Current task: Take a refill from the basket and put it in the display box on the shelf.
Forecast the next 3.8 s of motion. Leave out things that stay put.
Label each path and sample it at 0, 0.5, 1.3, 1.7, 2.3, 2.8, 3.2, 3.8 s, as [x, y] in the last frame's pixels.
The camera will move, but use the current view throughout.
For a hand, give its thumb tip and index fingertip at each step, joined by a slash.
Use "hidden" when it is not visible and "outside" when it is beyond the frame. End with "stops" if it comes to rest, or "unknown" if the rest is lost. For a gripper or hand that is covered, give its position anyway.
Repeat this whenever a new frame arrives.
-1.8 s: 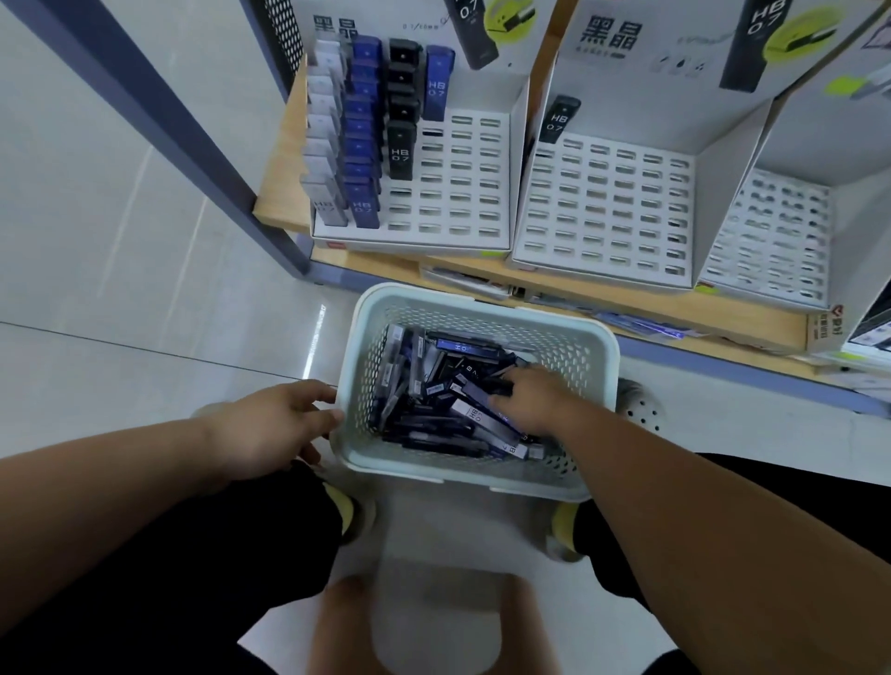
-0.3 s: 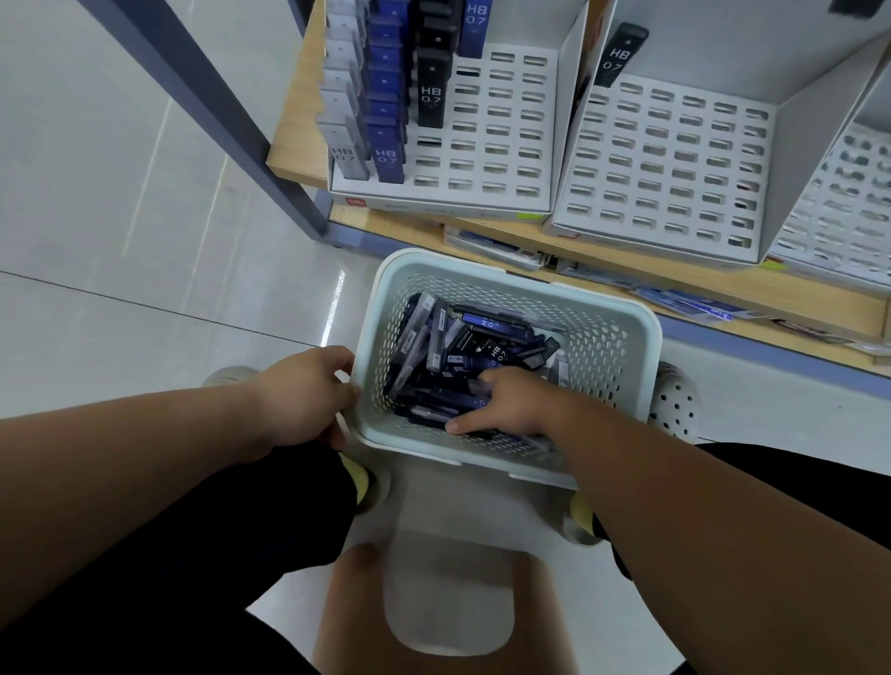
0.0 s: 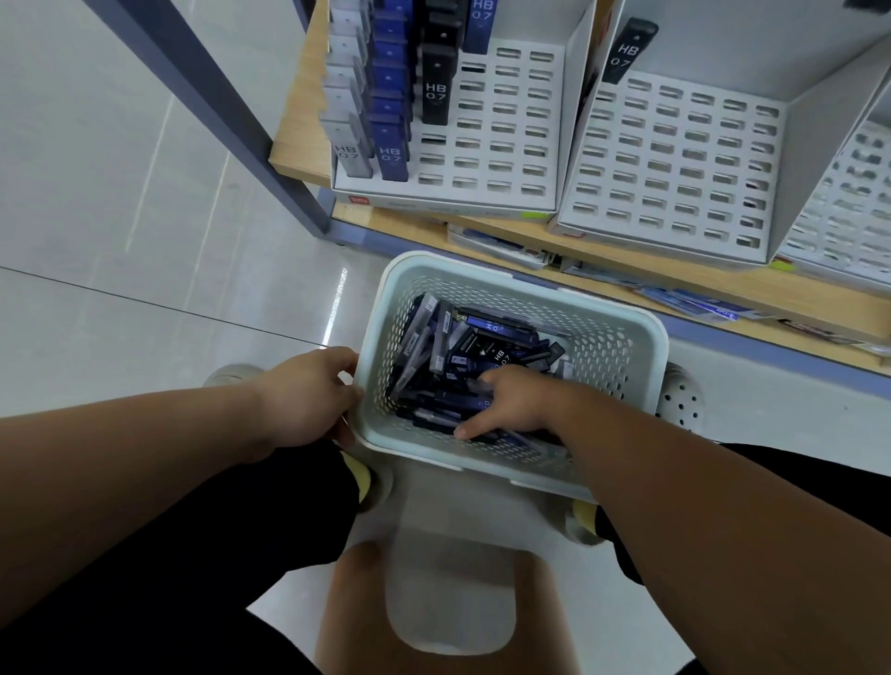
pale green plastic basket: [508, 379] [507, 383] [506, 385] [504, 408] stops
bunch of pencil lead refill cases: hidden hidden hidden [498, 429] [525, 399] [565, 390] [589, 391] [600, 393]
clear grey HB refill case: hidden hidden hidden hidden hidden [547, 401] [572, 400] [581, 394]
left hand: [361, 385]/[373, 388] [357, 390]/[370, 393] [358, 386]/[375, 386] [360, 385]/[369, 392] [364, 385]/[365, 382] [452, 379]/[446, 356] [471, 384]/[432, 351] [457, 397]/[440, 377]
right hand: [455, 429]/[476, 379] [470, 442]/[485, 409] [487, 438]/[491, 417] [455, 454]/[473, 399] [515, 431]/[531, 382] [545, 418]/[556, 399] [563, 404]/[572, 393] [569, 398]/[576, 385]

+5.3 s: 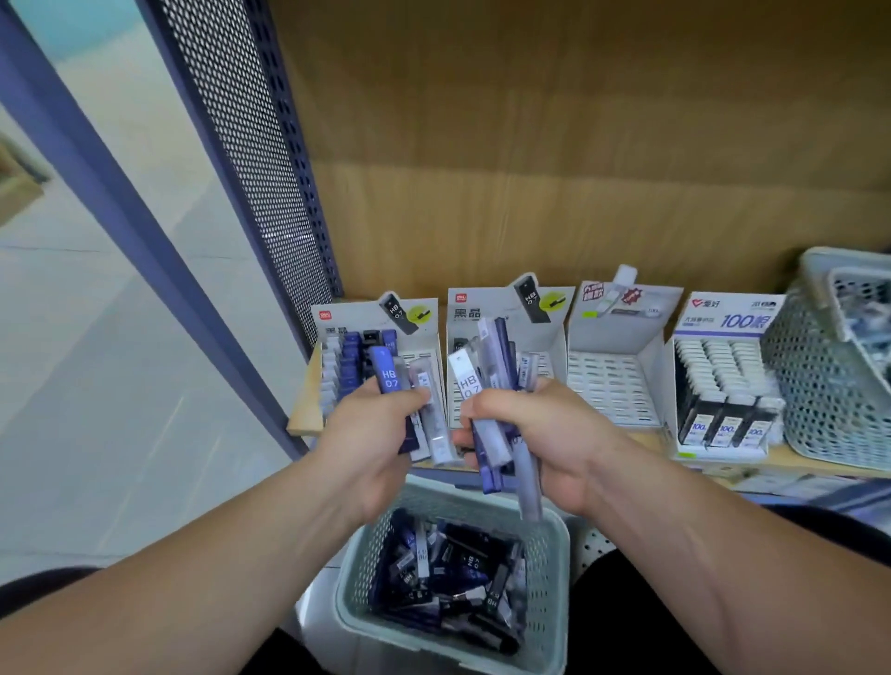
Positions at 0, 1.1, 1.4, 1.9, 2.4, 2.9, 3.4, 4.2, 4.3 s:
bunch of pencil lead refill cases: [498, 404] [463, 381] [474, 371] [473, 363] [474, 358] [507, 360] [518, 337] [517, 354] [516, 355]
clear grey HB refill case: [433, 415] [408, 361] [407, 344] [413, 384] [426, 400] [464, 407] [410, 337] [402, 335] [402, 336]
clear grey HB refill case: hidden hidden [379, 378] [392, 361] [415, 368] [420, 367] [373, 313] hidden hidden
blue HB refill case: [391, 390] [367, 351] [362, 353] [373, 349] [395, 357] [407, 356] [366, 304] [392, 312] [393, 312]
clear grey HB refill case: [479, 406] [449, 389] [463, 370] [460, 363] [457, 363] [490, 365] [501, 344] [503, 360] [502, 361]
left hand: [425, 395]/[435, 375] [410, 349]/[403, 346] [397, 332]/[412, 333] [427, 362]/[430, 364] [440, 384]/[443, 360] [446, 374]/[439, 374] [395, 324]/[387, 324] stops
right hand: [455, 414]/[472, 402] [422, 378]/[446, 380] [446, 369]/[447, 376] [435, 354]/[449, 361] [439, 362]/[450, 360] [471, 363]/[481, 366] [486, 342]/[492, 338] [487, 358]/[493, 356] [484, 358]/[493, 357]

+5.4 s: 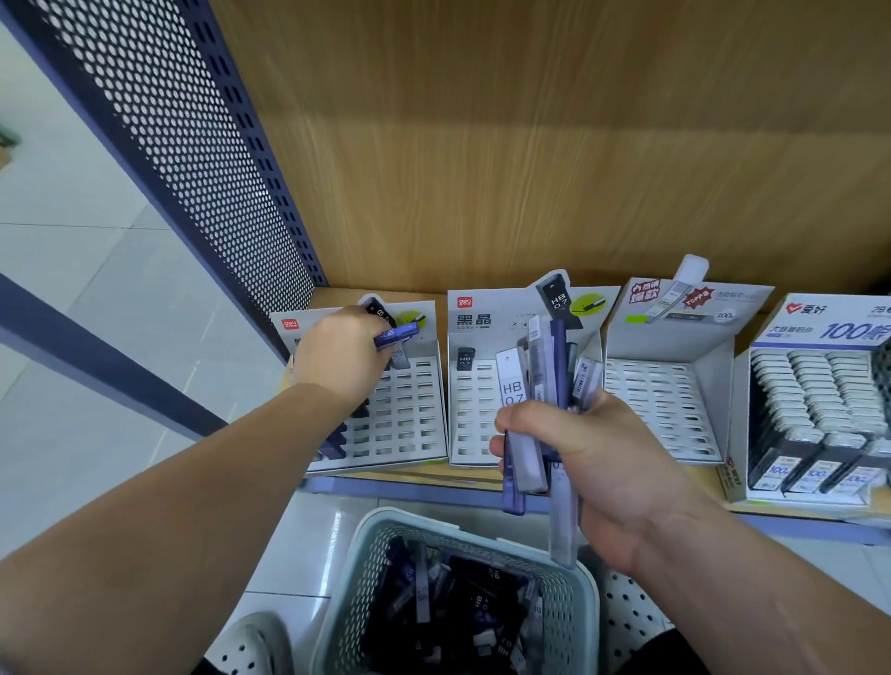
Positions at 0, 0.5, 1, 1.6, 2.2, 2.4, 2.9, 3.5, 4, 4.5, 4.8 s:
bunch of pencil lead refill cases: [540, 411] [549, 406] [532, 421] [524, 402] [532, 389] [555, 380] [571, 384] [579, 385] [577, 388] [561, 388] [514, 388]
clear grey HB refill case: hidden [372, 349] [367, 376] [428, 413] [425, 366] [452, 355] [410, 341] [400, 356] [400, 367] stops
blue HB refill case: [395, 334] [391, 300] [361, 329] [389, 370] [341, 300] [356, 295] [374, 276] [403, 321] [411, 354] [365, 279] [348, 309]
clear grey HB refill case: [519, 418] [526, 417] [508, 423] [496, 406] [502, 387] [527, 375] [547, 383] [555, 389] [554, 391] [537, 390] [488, 395]
left hand: [386, 341]/[386, 355] [400, 315]/[414, 326] [385, 337]/[393, 357] [424, 452]/[435, 407] [383, 350]/[366, 339] [407, 344]/[398, 337] [388, 310]/[389, 307] [393, 337]/[389, 348] [394, 358]/[400, 361] [370, 298]/[388, 299] [347, 304]/[367, 295]
right hand: [494, 415]/[507, 399] [504, 416]/[514, 399] [484, 421]/[502, 402] [469, 409]/[481, 381] [483, 384]/[489, 365] [509, 368]/[521, 354] [526, 374]/[538, 364] [530, 379]/[539, 373] [529, 380]/[533, 372] [512, 382]/[518, 373] [465, 390]/[481, 378]

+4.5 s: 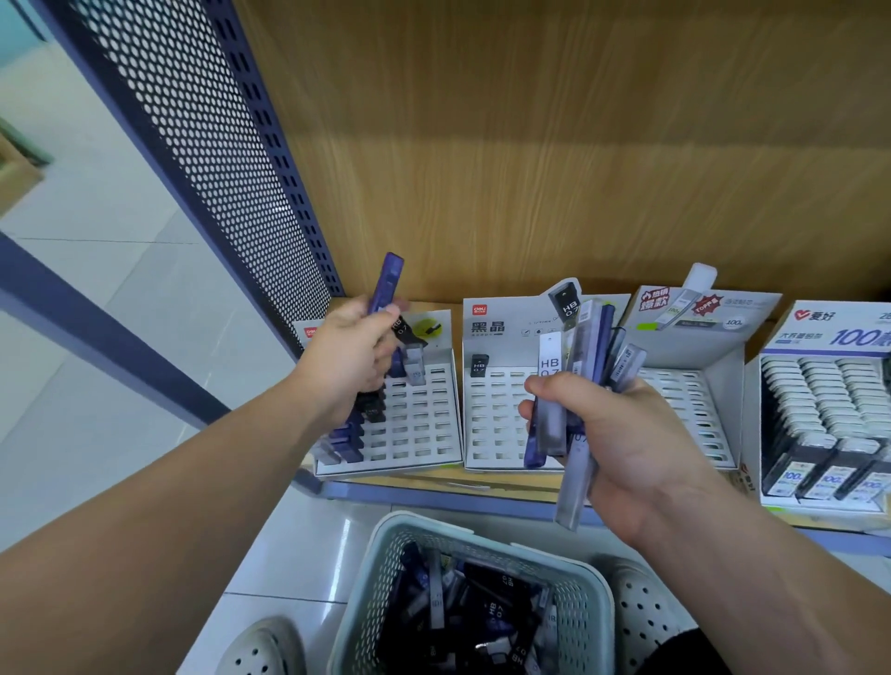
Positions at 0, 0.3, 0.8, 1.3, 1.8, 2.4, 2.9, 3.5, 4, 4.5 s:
bunch of pencil lead refill cases: [575, 390] [529, 390] [502, 402] [520, 405] [536, 398] [537, 402] [538, 403] [543, 400] [538, 404] [543, 392]
blue HB refill case: [384, 288] [369, 316] [365, 373] [381, 375] [395, 360] [393, 368] [392, 366] [396, 372] hidden hidden
clear grey HB refill case: [551, 392] [505, 396] [478, 406] [500, 409] [516, 404] [517, 407] [519, 409] [523, 406] [511, 411] [499, 385]
blue HB refill case: hidden hidden hidden hidden hidden hidden hidden hidden [508, 460] [510, 415]
left hand: [389, 306]/[406, 307] [368, 311]/[387, 302] [380, 386]/[392, 340] [384, 345]/[386, 336] [383, 355]/[381, 349] [382, 358]/[379, 358] [386, 352]/[391, 351] [391, 359]/[393, 362] [509, 374]/[498, 385] [488, 354]/[491, 344]
right hand: [528, 384]/[533, 376] [483, 392]/[497, 381] [451, 404]/[465, 386] [473, 401]/[486, 389] [491, 397]/[502, 383] [492, 402]/[504, 386] [497, 403]/[506, 393] [501, 402]/[510, 391] [485, 407]/[500, 388] [500, 375]/[491, 367]

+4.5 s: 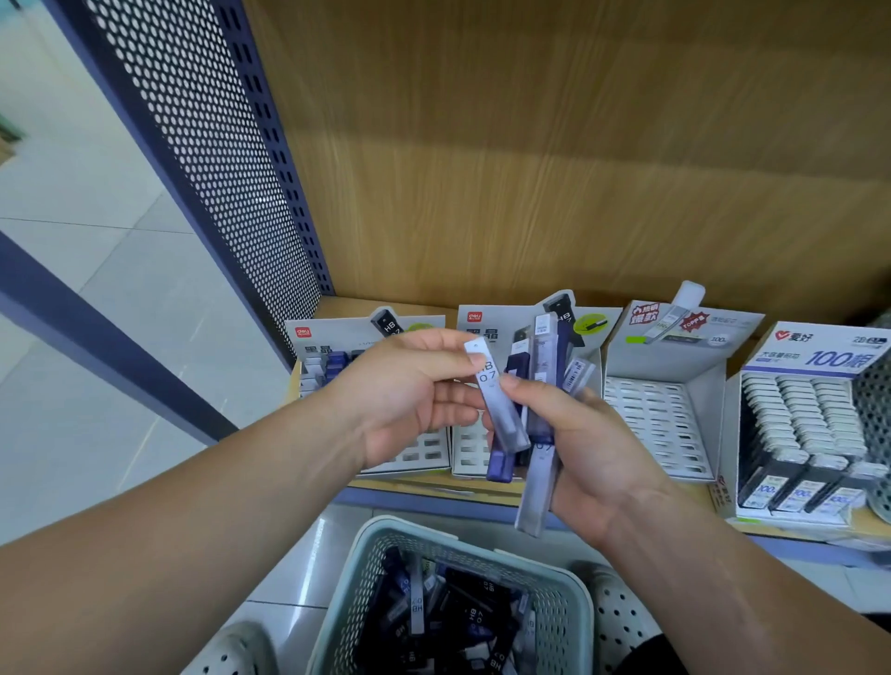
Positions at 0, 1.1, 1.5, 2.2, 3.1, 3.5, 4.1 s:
bunch of pencil lead refill cases: [540, 404] [546, 411] [548, 412] [548, 415] [542, 420] [558, 399] [544, 415]
clear grey HB refill case: [496, 394] [403, 380] [405, 378] [422, 367] hidden hidden [409, 386]
blue HB refill case: [507, 425] [519, 428] [522, 430] [520, 434] [475, 391] [483, 389] [387, 388]
clear refill case with white cap: hidden hidden hidden hidden [515, 426] [535, 392] [517, 414]
left hand: [485, 363]/[489, 353] [397, 370]/[395, 372] [397, 367]/[398, 369] [445, 357]/[441, 367] [446, 351]/[456, 356] [441, 389]/[473, 344] [386, 364]/[393, 352]
right hand: [497, 385]/[489, 376] [502, 403]/[503, 394] [505, 402]/[507, 393] [504, 407]/[505, 397] [482, 406]/[491, 401] [509, 386]/[519, 380] [492, 409]/[500, 400]

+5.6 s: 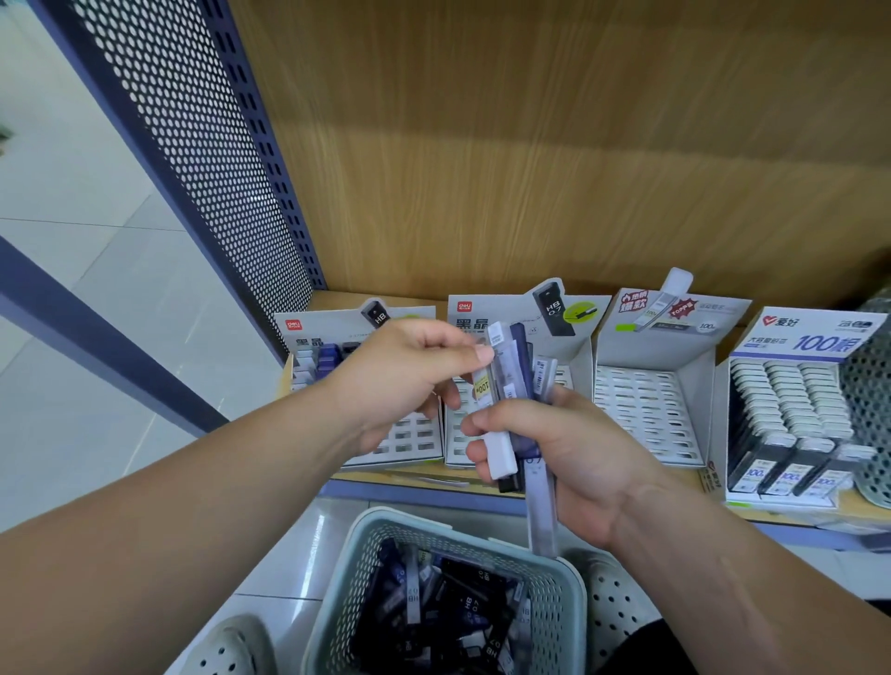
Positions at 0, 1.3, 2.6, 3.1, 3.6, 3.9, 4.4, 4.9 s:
bunch of pencil lead refill cases: [518, 411] [794, 464] [867, 420] [869, 420] [784, 419] [729, 408] [639, 448] [643, 414]
clear refill case with white cap: [490, 418] [703, 493] [626, 356] [621, 353] [638, 362] [652, 370] [690, 390] hidden
black HB refill case: [508, 470] [761, 501] [824, 447] [826, 447] [749, 437] [686, 424] [601, 476] [478, 388]
left hand: [495, 354]/[487, 361] [680, 523]/[688, 404] [611, 338]/[614, 342] [609, 350]/[612, 344] [698, 402]/[735, 385] [661, 431]/[635, 397] [574, 418]/[580, 415] [454, 370]/[454, 364]
right hand: [465, 428]/[465, 415] [728, 459]/[740, 438] [802, 399]/[827, 386] [798, 396]/[829, 383] [718, 411]/[721, 395] [668, 395]/[678, 385] [570, 450]/[583, 439] [582, 410]/[597, 389]

